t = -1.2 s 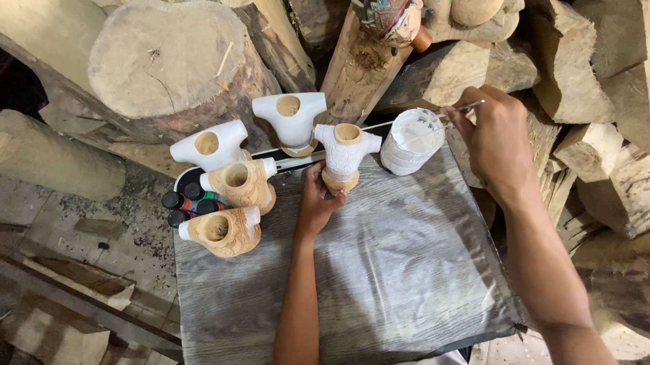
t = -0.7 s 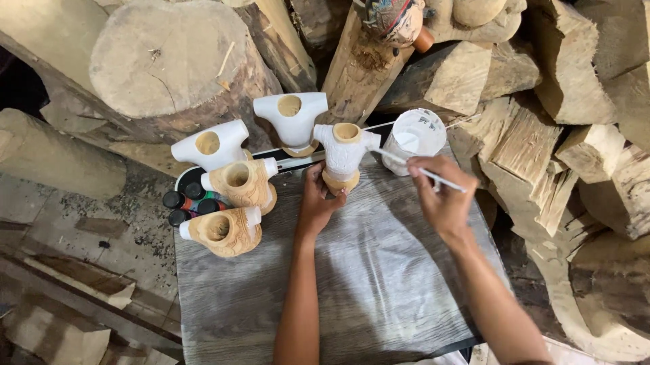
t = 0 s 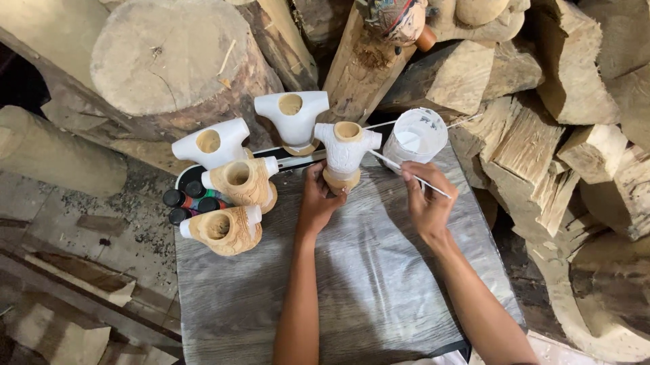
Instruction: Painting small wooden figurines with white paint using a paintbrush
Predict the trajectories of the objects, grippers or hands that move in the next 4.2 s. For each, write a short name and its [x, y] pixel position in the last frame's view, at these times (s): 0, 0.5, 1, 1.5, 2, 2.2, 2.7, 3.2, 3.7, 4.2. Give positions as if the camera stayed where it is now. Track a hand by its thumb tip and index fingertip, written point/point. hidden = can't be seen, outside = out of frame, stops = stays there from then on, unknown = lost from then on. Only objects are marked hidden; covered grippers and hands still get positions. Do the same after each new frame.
thin white paintbrush: [410, 174] [401, 182] [395, 193] [399, 190] [406, 194] [400, 199] [398, 195] [396, 197] [397, 196] [406, 190]
left hand: [350, 195]/[329, 164] [352, 195]/[330, 163] [356, 191]/[330, 167] [360, 187]/[329, 167] stops
right hand: [403, 172]/[402, 170] [397, 183]/[393, 181] [384, 189]/[385, 190] [392, 185]/[394, 191] [406, 188]/[403, 189] [398, 196]/[393, 194] [396, 191]/[390, 191] [393, 194]/[387, 193] [394, 194]/[387, 191] [404, 190]/[398, 186]

